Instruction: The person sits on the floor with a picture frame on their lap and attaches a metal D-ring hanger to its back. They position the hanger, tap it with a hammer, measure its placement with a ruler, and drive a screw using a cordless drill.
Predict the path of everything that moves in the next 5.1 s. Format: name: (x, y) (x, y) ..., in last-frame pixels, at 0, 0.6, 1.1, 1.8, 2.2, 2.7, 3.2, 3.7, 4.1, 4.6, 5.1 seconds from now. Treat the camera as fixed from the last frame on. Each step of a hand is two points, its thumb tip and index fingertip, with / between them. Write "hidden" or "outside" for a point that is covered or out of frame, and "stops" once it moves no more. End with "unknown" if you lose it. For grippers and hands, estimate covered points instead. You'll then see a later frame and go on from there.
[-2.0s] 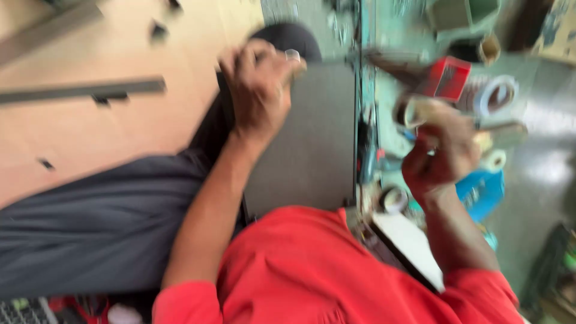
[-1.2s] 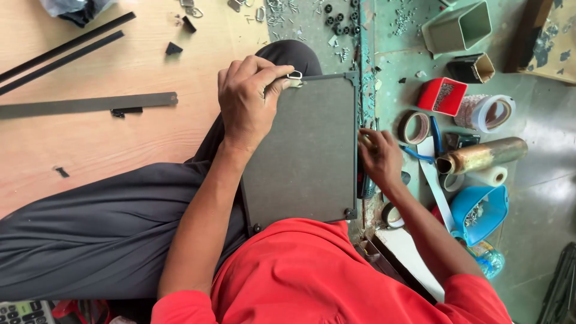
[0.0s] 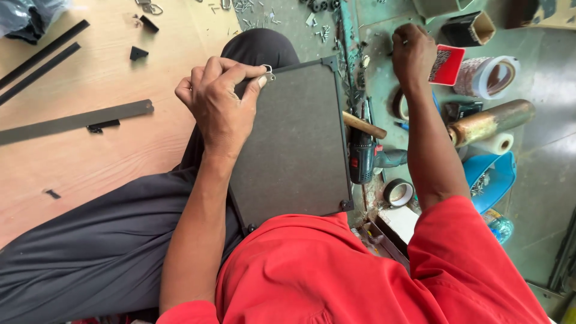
black picture frame: (286, 144) (284, 146) (279, 149) (275, 154) stops
small screw: hidden hidden hidden (282, 85) (270, 85) (268, 84) (274, 84) (280, 84) (285, 84) (284, 87) (272, 85)
right hand: (395, 34)/(398, 31) outside outside (288, 85)/(290, 83) (279, 86)/(279, 79) (278, 87)/(278, 80) (310, 75)/(309, 61) (283, 97)/(284, 84) (289, 86)/(290, 83) (288, 83)/(293, 81) (281, 86)/(282, 79)

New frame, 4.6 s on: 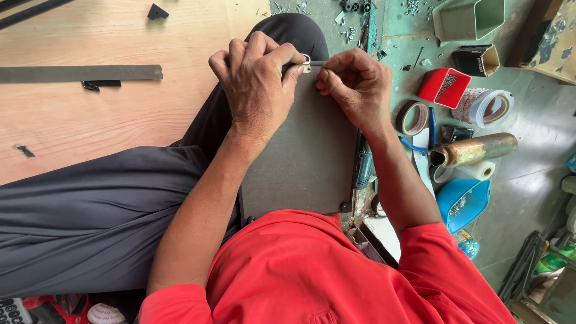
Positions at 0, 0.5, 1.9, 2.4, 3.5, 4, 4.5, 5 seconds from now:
cordless drill: (364, 164) (364, 164) (364, 164) (364, 164) (364, 164) (436, 137) (398, 96) (389, 83)
metal D-ring hanger: (306, 64) (305, 62) (308, 66) (308, 69) (312, 69) (307, 72) (303, 74) (301, 75)
small screw: (320, 74) (308, 69) (312, 73) stops
left hand: (303, 68)/(297, 62) (304, 66)/(298, 63) (303, 68)/(300, 64) (303, 72)/(300, 66) (306, 74)/(307, 66) (304, 75)/(301, 68) (298, 70)/(305, 70) (297, 71)/(306, 70)
right hand: (321, 71)/(327, 69) (312, 73)/(316, 66) (362, 127)/(363, 109) (401, 120)/(409, 98) (382, 184)/(388, 155) (407, 153)/(421, 141) (398, 125)/(397, 102) (397, 116)/(394, 93)

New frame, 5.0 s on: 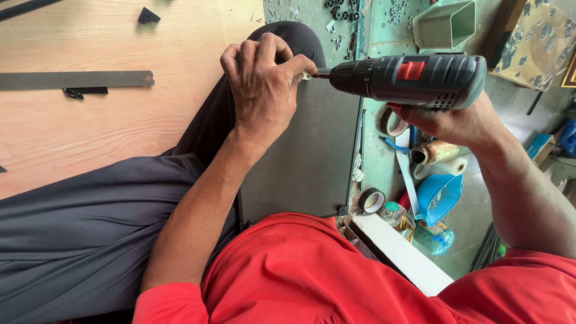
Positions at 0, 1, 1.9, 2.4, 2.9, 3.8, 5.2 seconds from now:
cordless drill: (409, 79) (404, 68) (384, 82) (386, 89) (376, 145) (366, 151) (366, 151)
metal D-ring hanger: (306, 75) (307, 76) (305, 71) (304, 71) (310, 72) (316, 70) (317, 69)
long thin nail: (409, 62) (409, 62) (409, 62) (409, 62) (409, 62) hidden (305, 79)
left hand: (301, 71)/(311, 70) (302, 71)/(310, 72) (302, 74)/(298, 68) (303, 73)/(299, 71) (308, 77)/(309, 69) (315, 90)/(322, 58) (323, 73)/(322, 72)
right hand: (401, 112)/(396, 91) (403, 110)/(397, 85) (401, 117)/(398, 80) (398, 120)/(399, 85) (379, 148)/(385, 133) (407, 52)/(410, 56) (388, 76)/(389, 71)

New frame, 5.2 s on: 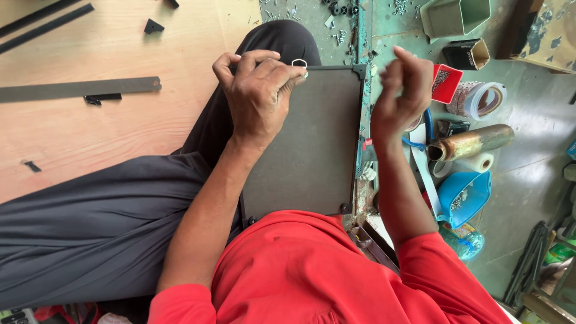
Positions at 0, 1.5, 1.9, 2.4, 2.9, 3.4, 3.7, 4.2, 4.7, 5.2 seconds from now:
wooden-handled hammer: hidden (450, 149) (407, 73) (377, 102) stops
black picture frame: (297, 142) (298, 141) (295, 142) (281, 141) (281, 141) (293, 142) (293, 146) (297, 145) stops
long thin nail: (293, 79) hidden hidden (175, 14) (142, 27) (144, 35) stops
left hand: (302, 72)/(299, 72) (301, 72)/(299, 73) (302, 65)/(299, 67) (184, 17)/(179, 16) (140, 33)/(134, 23) (285, 92)/(287, 50) (283, 96)/(286, 57) (284, 95)/(278, 46) (282, 93)/(278, 47) (284, 93)/(286, 53)
right hand: (377, 72)/(378, 67) (378, 134)/(381, 116) (400, 98)/(408, 89) (385, 35)/(385, 38) outside (349, 59)/(352, 58) (299, 80)/(301, 72) (292, 79)/(290, 69) stops

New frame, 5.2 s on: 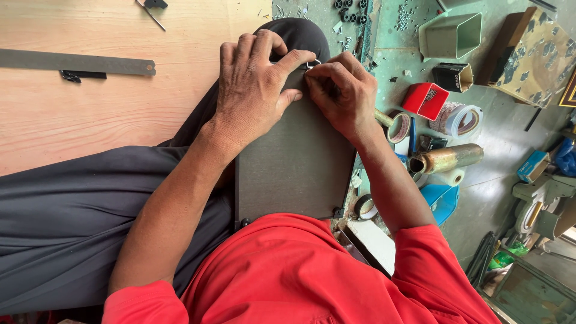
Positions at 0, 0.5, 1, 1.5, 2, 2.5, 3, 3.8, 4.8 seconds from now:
wooden-handled hammer: (383, 118) (383, 118) (383, 118) (433, 74) (381, 106) (374, 130) hidden hidden hidden
cordless drill: (364, 157) (364, 157) (364, 157) (364, 157) (364, 157) (364, 157) (377, 163) (394, 111) (381, 107)
black picture frame: (296, 144) (296, 144) (296, 146) (295, 141) (297, 141) (291, 146) (303, 145) (307, 149) (309, 150)
metal D-ring hanger: (312, 66) (315, 66) (312, 69) (312, 69) (312, 69) (312, 69) (318, 71) (324, 75) (324, 77)
left hand: (300, 95)/(310, 55) (300, 94)/(310, 62) (300, 97)/(307, 46) (301, 106)/(304, 47) (301, 105)/(312, 53) (295, 108)/(312, 66) (306, 96)/(314, 64) (308, 89)/(312, 75) (308, 92)/(315, 59)
right hand: (309, 79)/(312, 71) (309, 79)/(312, 71) (370, 115)/(376, 93) (410, 113)/(417, 94) (397, 123)/(401, 106) (378, 163)/(372, 140) (379, 179)/(389, 147) (394, 137)/(394, 117) (396, 136)/(397, 100)

